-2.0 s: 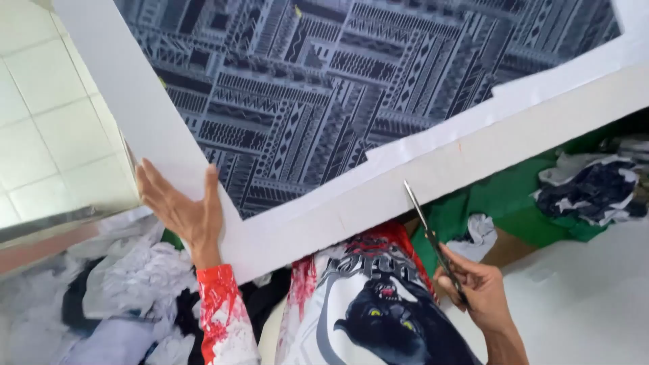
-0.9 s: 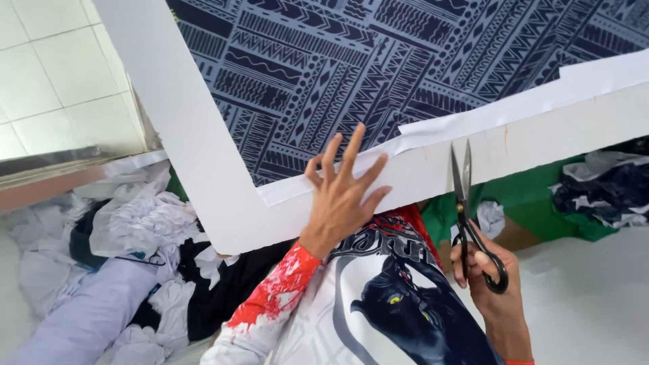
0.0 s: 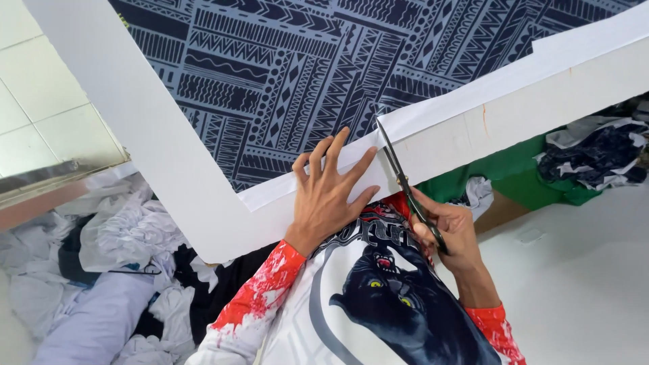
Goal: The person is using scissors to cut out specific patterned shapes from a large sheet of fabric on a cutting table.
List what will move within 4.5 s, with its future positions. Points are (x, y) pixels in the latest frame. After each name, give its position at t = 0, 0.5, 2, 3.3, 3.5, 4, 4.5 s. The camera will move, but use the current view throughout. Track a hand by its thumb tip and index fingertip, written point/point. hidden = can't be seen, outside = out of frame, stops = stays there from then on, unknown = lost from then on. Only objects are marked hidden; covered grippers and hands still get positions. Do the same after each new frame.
black-handled scissors: (405, 185) (409, 182) (390, 143) (376, 99) (370, 92) (363, 68) (352, 43)
left hand: (378, 184)/(374, 151) (376, 183)/(374, 152) (374, 181)/(371, 153) (368, 182)/(366, 154) stops
right hand: (411, 226)/(411, 190) (414, 224)/(415, 187) (397, 187)/(398, 154) (387, 132)/(382, 105) (381, 134)/(381, 104) (375, 107)/(374, 79) (368, 81)/(364, 57)

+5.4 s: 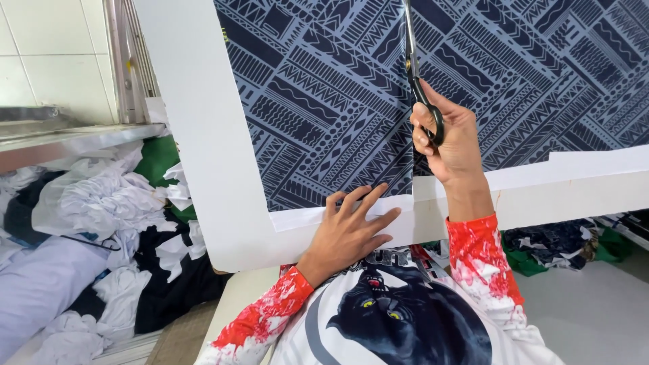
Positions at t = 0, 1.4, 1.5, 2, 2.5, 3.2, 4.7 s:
black-handled scissors: (414, 76) (417, 3) outside outside outside outside outside
right hand: (415, 108)/(417, 84) (426, 17)/(420, 30) (426, 6)/(415, 11) outside outside outside outside

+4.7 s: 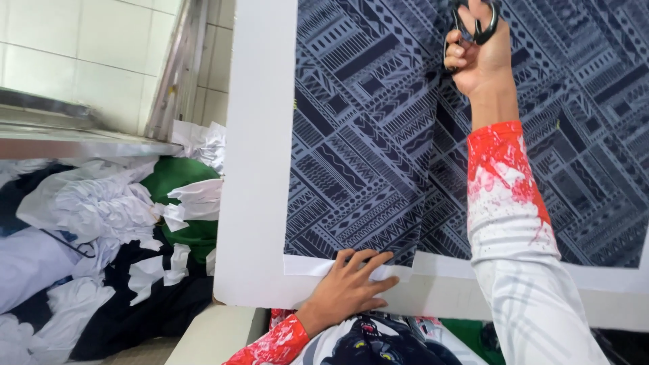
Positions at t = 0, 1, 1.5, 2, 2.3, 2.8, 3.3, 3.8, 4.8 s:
black-handled scissors: (469, 20) (401, 50) (468, 218) (483, 284) (430, 336) (407, 352) (413, 339) (408, 314) (411, 305)
navy patterned fabric strip: (357, 137) (357, 137) (308, 152) (306, 130) (178, 102) stops
left hand: (385, 304)/(395, 280) (345, 245)/(309, 203) (252, 195)/(259, 184) (316, 134)/(306, 108) (301, 166)/(295, 144) (374, 266)/(384, 249) (395, 273)/(403, 270) (390, 273)/(402, 273) (389, 269)/(405, 271)
right hand: (473, 6)/(458, 5) (401, 78)/(396, 60) (452, 260)/(462, 229) (482, 311)/(482, 283) outside/(438, 341) outside/(411, 351) outside/(411, 344) (401, 353)/(411, 322) (403, 337)/(414, 306)

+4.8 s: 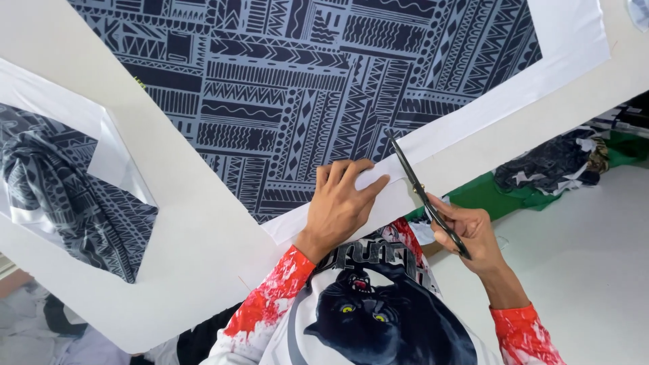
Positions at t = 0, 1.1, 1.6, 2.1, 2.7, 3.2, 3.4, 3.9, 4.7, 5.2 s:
black-handled scissors: (425, 199) (407, 168) (415, 183) (406, 163) (399, 152) (388, 132) (384, 127) (376, 110) (355, 80) (368, 91)
left hand: (372, 187)/(387, 179) (368, 188)/(382, 180) (390, 195)/(394, 164) (393, 194)/(396, 171) (391, 191)/(396, 173) (390, 191)/(392, 178) (390, 188)/(389, 181) (393, 192)/(397, 176) (390, 192)/(397, 173) (409, 201)/(404, 165)
right hand: (433, 234)/(429, 198) (417, 210)/(413, 172) (436, 227)/(423, 188) (416, 208)/(413, 170) (411, 195)/(408, 159) (403, 174)/(399, 139) (397, 174)/(394, 138) (387, 152)/(385, 118) (373, 119)/(366, 88) (389, 129)/(380, 100)

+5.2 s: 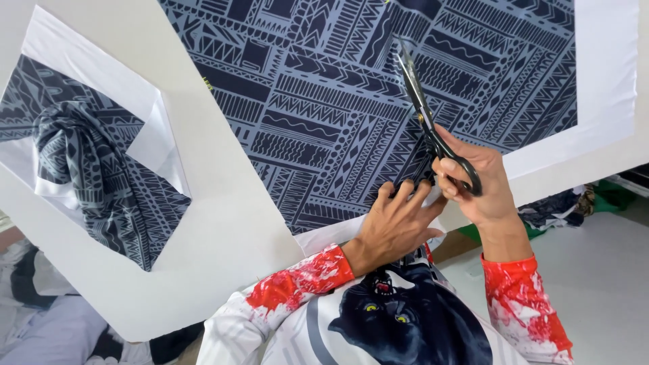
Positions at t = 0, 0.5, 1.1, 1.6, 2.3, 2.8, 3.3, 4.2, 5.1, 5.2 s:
black-handled scissors: (426, 123) (419, 103) (412, 84) (409, 67) (394, 40) (386, 20) outside outside outside outside
right hand: (441, 163)/(434, 133) (432, 143)/(427, 112) (424, 122)/(419, 91) (421, 102)/(414, 73) (407, 75)/(400, 40) (391, 55)/(386, 14) (384, 25)/outside outside outside outside

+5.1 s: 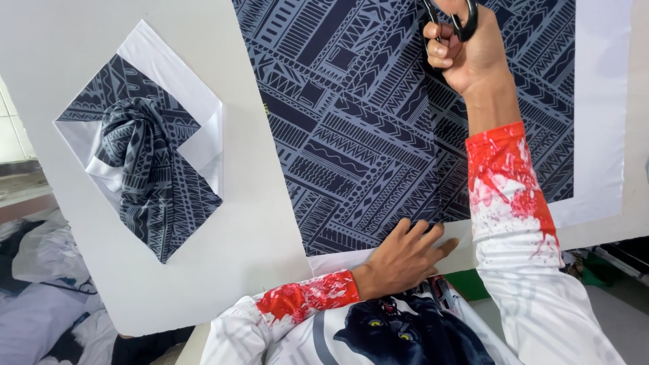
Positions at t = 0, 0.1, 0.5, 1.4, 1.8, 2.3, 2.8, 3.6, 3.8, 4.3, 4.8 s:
black-handled scissors: (451, 15) (449, 9) (456, 1) outside outside outside (398, 213) (437, 317) (458, 329) (454, 300) (449, 281)
large navy patterned fabric sheet: (436, 122) (436, 122) (436, 122) (436, 122) (436, 122) (436, 122) (436, 122) (387, 165) (398, 164) (401, 152) (401, 152)
navy patterned fabric strip: hidden hidden hidden (344, 120) (344, 120) (339, 120) (167, 139) (51, 117) stops
left hand: (438, 271)/(456, 238) (438, 271)/(456, 238) (439, 273)/(454, 238) (438, 276)/(455, 239) (438, 279)/(454, 240) (426, 244)/(429, 204) (6, 252)/outside (366, 245)/(365, 237) (407, 255)/(410, 249) (424, 252)/(428, 248) (427, 253)/(430, 248)
right hand: (444, 5)/(455, 21) (438, 1)/(452, 12) outside outside outside outside (392, 251)/(406, 213) (427, 350)/(442, 319) outside/(460, 329) (459, 337)/(457, 305) (438, 321)/(455, 286)

